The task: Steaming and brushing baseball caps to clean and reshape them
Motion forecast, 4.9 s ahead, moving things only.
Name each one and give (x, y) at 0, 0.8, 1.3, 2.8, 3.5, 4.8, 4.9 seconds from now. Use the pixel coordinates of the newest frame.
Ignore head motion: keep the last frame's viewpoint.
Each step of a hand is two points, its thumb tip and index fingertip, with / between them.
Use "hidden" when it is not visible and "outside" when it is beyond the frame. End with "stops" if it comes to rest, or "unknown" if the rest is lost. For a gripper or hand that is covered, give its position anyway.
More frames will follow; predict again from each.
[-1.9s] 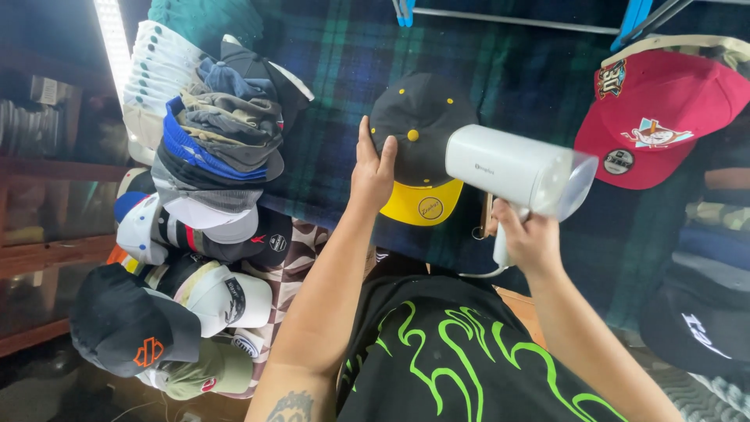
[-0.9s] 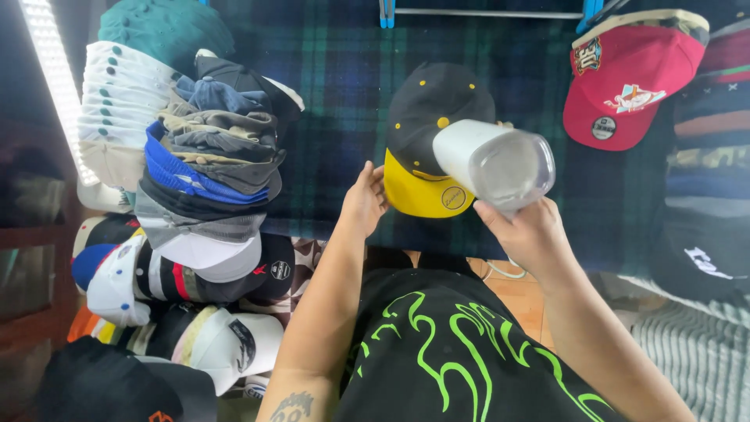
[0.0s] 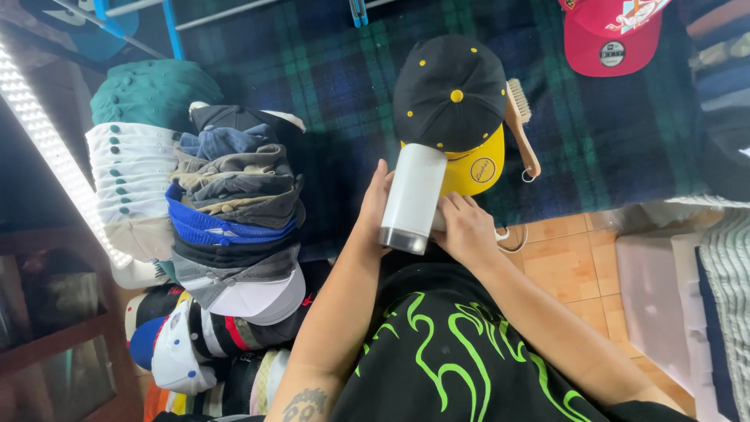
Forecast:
white handheld garment steamer: (414, 198) (489, 205) (548, 157) (526, 15) outside (323, 116) (316, 112)
left hand: (383, 164)/(413, 171) (374, 174)/(411, 167) (387, 170)/(422, 158) (390, 185)/(410, 158) (377, 173)/(404, 157) (362, 162)/(397, 155) (367, 162)/(401, 155)
right hand: (437, 232)/(441, 210) (510, 224)/(511, 210) (526, 190)/(530, 184) (555, 64)/(547, 56) (459, 31)/outside (347, 109)/(354, 99) (348, 108)/(349, 100)

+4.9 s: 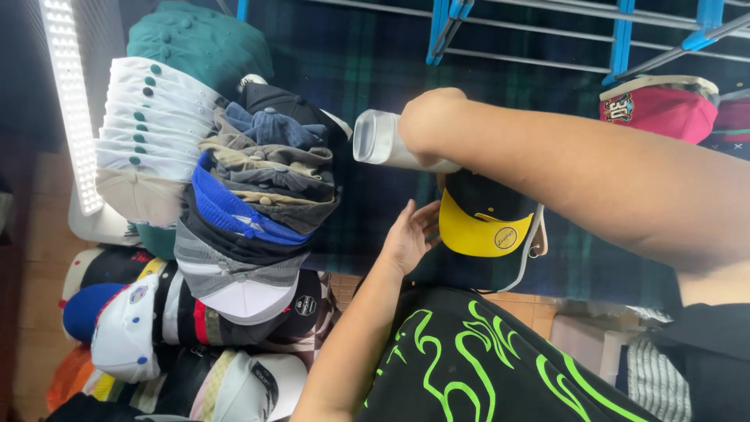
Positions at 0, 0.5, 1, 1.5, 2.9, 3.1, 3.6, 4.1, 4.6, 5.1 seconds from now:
white handheld garment steamer: (396, 142) (390, 153) (429, 90) (475, 142) (536, 137) (553, 123) (568, 114) (553, 113) (534, 113) (544, 100)
left hand: (411, 198)/(441, 201) (404, 202)/(438, 208) (405, 201)/(432, 204) (515, 171)/(464, 135) (553, 176)/(507, 163) (568, 160)/(524, 154) (581, 150)/(535, 142) (557, 166)/(520, 143) (530, 170)/(502, 142) (536, 152)/(504, 110)
right hand: (432, 151)/(431, 142) (415, 153)/(422, 139) (439, 93)/(455, 70) (491, 191)/(509, 155) (529, 213)/(536, 180) (530, 213)/(535, 180) (531, 213)/(534, 181) (531, 212)/(536, 179) (531, 213)/(539, 180) (517, 208)/(539, 177)

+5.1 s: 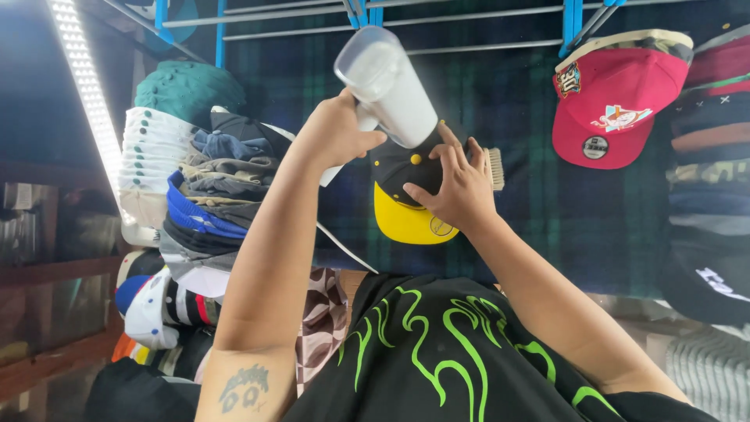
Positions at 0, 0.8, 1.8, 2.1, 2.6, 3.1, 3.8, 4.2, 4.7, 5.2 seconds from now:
white handheld garment steamer: (386, 88) (417, 67) (384, 50) (368, 65) (353, 76) (350, 92) (354, 92) (341, 102) (331, 142) (330, 176)
left hand: (382, 136)/(361, 103) (384, 109)/(384, 75) (364, 82)/(366, 67) (348, 96)/(349, 81) (339, 101)/(338, 92) (339, 114)/(336, 115) (347, 116)/(345, 117) (336, 129)/(334, 129) (334, 170)/(331, 171) (343, 203)/(339, 194)
right hand: (411, 190)/(432, 159) (395, 183)/(434, 143) (391, 183)/(446, 138) (390, 184)/(445, 138) (391, 183)/(443, 137) (391, 181)/(442, 137) (391, 179)/(441, 137) (392, 179)/(442, 137) (404, 167)/(444, 133) (420, 163)/(447, 126)

